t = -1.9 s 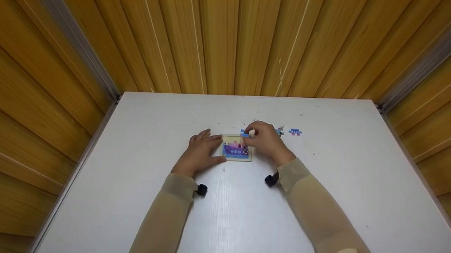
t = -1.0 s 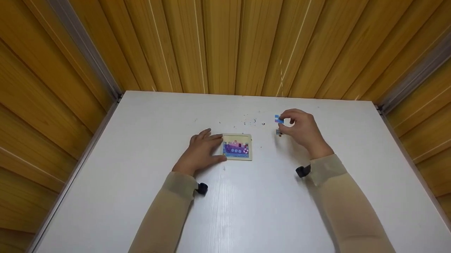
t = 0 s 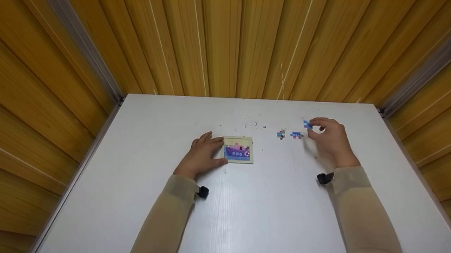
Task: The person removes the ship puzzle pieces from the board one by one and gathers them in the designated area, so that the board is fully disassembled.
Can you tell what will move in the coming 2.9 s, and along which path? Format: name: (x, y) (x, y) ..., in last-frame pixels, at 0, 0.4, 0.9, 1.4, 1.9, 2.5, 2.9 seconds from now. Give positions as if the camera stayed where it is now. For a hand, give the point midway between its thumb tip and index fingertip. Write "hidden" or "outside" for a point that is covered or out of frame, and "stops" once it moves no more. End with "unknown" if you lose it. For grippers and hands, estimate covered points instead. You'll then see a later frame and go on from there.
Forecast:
light blue sky corner puzzle piece: (308, 124) (312, 127) (313, 130) (313, 135) (313, 135) hidden hidden
right hand: (312, 129) (316, 131) (316, 134) (316, 139) (317, 141) (313, 134) (295, 126)

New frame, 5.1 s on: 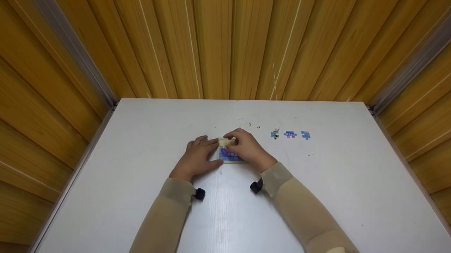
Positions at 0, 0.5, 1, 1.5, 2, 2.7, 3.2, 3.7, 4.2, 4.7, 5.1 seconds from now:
purple and blue ship bow puzzle piece: (223, 150) (224, 150) (225, 150) (225, 150) (225, 149) (224, 149) (227, 141) (243, 135) (266, 137) (278, 138) (280, 140)
right hand: (229, 144) (229, 150) (227, 151) (227, 151) (227, 151) (227, 150) (231, 144) (247, 138) (269, 141) (282, 142) (284, 144)

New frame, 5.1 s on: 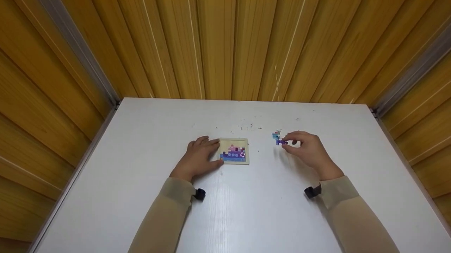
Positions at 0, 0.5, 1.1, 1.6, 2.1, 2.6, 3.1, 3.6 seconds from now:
purple and blue ship bow puzzle piece: (281, 142) (281, 145) (280, 148) (280, 152) stops
right hand: (285, 146) (285, 149) (284, 153) (284, 157) stops

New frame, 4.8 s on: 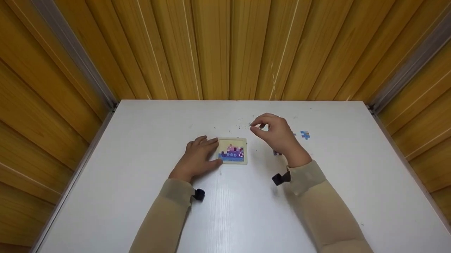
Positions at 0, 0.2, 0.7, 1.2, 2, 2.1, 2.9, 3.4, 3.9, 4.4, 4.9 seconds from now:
pink and purple ship cabin puzzle piece: (231, 150) (231, 150) (231, 150) (231, 150) (231, 150) (231, 150) (231, 149) (231, 149) (231, 150) (231, 147) (231, 137)
right hand: (254, 130) (248, 129) (239, 135) (235, 145) (234, 151) (234, 151) (234, 151) (234, 151) (233, 152) (233, 150) (234, 143)

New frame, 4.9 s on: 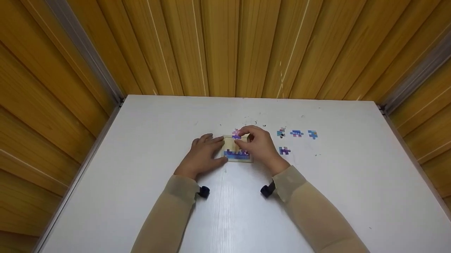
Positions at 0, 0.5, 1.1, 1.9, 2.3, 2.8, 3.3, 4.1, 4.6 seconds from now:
pink and purple ship cabin puzzle piece: (237, 134) (251, 133) (275, 135) (300, 137) (301, 142) (299, 148) (300, 150) stops
right hand: (240, 141) (254, 140) (278, 143) (303, 143) (304, 149) (303, 155) (304, 157) (304, 157) (295, 145)

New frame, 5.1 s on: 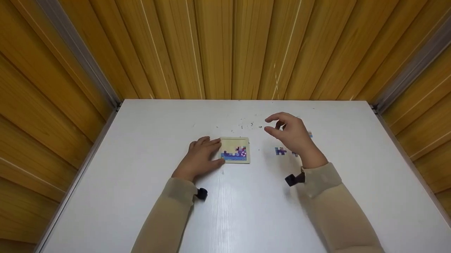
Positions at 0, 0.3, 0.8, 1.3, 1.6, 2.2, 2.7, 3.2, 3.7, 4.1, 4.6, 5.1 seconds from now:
right hand: (269, 128) (259, 127) (253, 132) (247, 139) (243, 144) (240, 151) (241, 152) (242, 154) (242, 154) (242, 154) (244, 153) (244, 149)

